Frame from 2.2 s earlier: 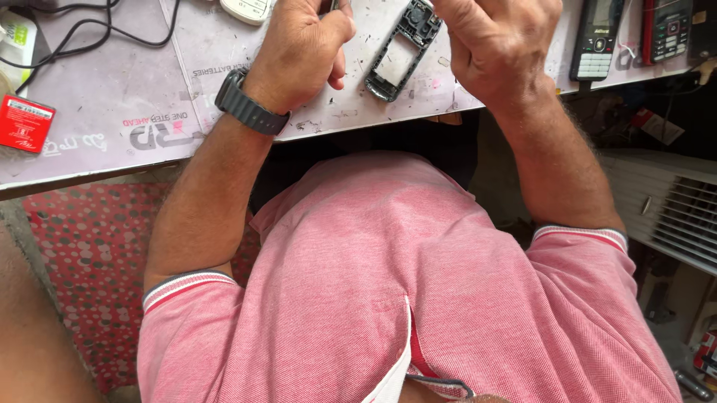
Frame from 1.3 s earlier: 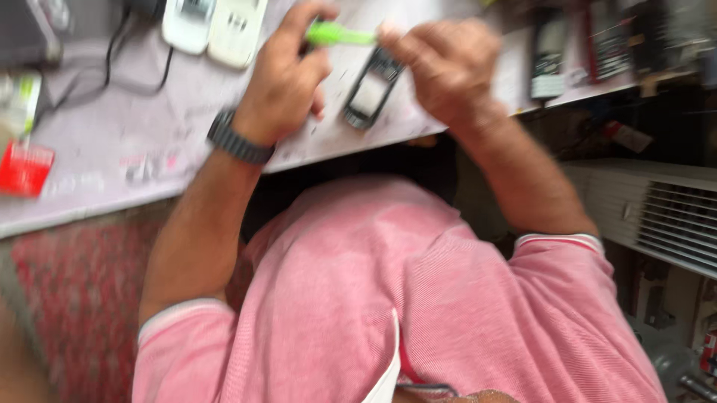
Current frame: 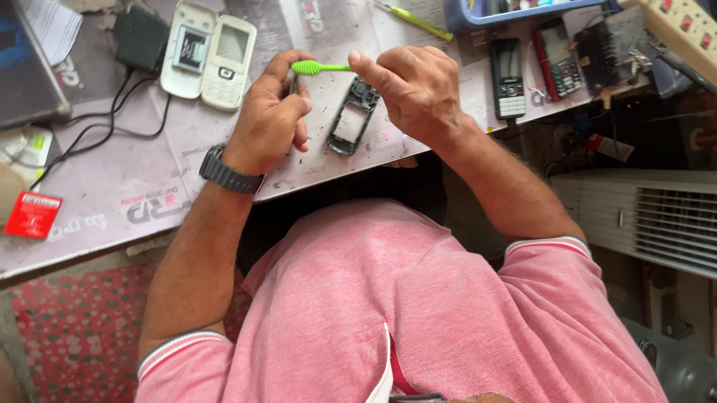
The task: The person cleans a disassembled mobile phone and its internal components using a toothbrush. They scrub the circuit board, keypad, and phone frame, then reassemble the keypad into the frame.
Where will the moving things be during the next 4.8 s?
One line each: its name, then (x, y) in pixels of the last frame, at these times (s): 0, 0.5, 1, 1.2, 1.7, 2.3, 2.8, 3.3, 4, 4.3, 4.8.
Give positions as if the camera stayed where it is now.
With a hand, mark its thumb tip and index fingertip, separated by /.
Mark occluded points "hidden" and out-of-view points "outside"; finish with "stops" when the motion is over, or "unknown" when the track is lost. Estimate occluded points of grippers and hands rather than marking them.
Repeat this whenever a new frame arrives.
phone circuit board: (292, 83) (284, 92) (281, 96) stops
left hand: (304, 101)/(315, 60) (295, 104)/(302, 108) (297, 105)/(299, 114) stops

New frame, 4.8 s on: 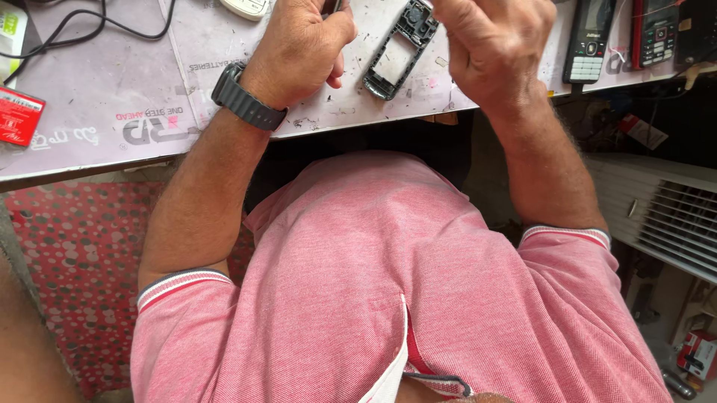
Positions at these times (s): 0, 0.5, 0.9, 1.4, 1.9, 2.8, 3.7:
phone circuit board: (333, 7) (335, 6) outside outside outside outside (332, 10)
left hand: (352, 19)/(353, 34) (352, 20)/(352, 32) (356, 19)/outside (355, 20)/outside (355, 14)/outside (355, 20)/outside (351, 23)/(352, 40)
right hand: (453, 6)/outside (447, 8)/outside (454, 2)/outside (449, 1)/outside outside outside (457, 5)/outside

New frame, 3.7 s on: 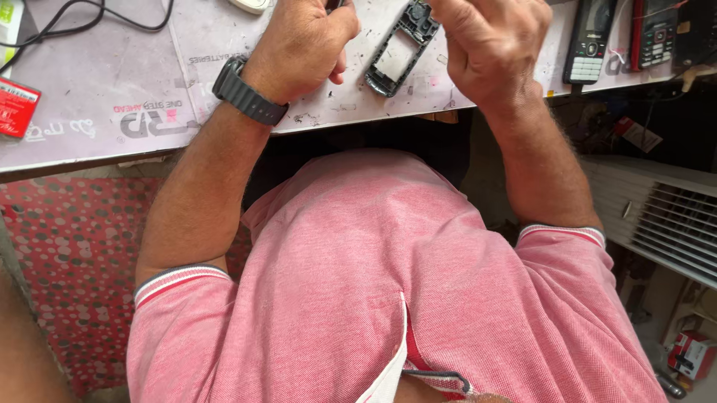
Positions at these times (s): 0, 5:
phone circuit board: (335, 4) (335, 25)
left hand: (353, 18)/(354, 35) outside

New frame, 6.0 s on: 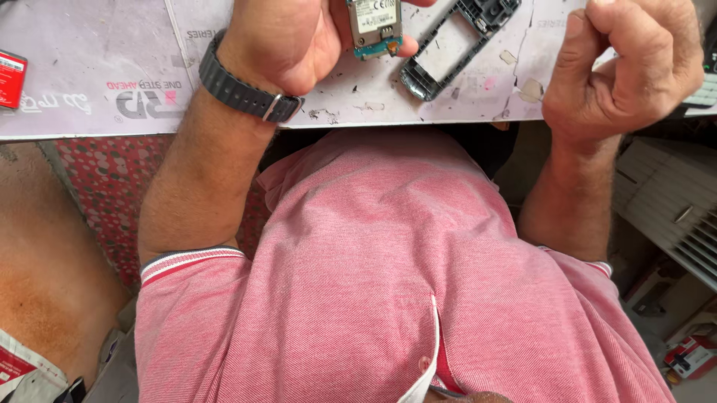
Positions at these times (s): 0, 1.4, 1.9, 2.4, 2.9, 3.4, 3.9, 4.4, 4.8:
phone circuit board: (374, 11) outside outside outside outside stops
right hand: (581, 2)/(594, 4) outside outside outside outside outside outside outside outside

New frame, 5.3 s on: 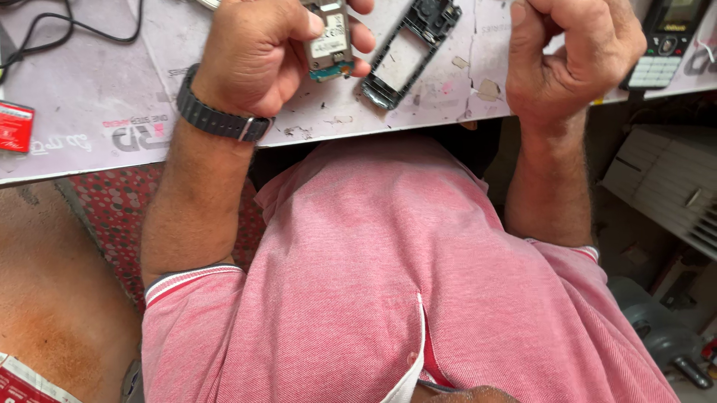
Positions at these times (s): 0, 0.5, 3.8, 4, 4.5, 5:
phone circuit board: (326, 20) outside outside outside stops
left hand: (312, 21)/outside (336, 12)/outside outside outside outside outside

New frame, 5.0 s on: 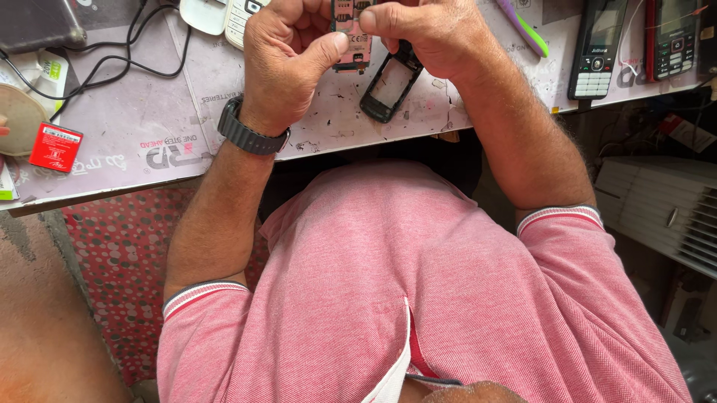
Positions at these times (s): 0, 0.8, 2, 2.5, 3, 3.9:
phone circuit board: (353, 20) (356, 26) (368, 10) (370, 18) outside (386, 9)
left hand: (343, 37)/(344, 16) (345, 37)/(345, 20) outside unknown
right hand: (367, 22)/(372, 22) (364, 31)/(363, 19) (374, 23)/outside (372, 15)/(349, 22) (386, 26)/outside (401, 38)/(363, 19)

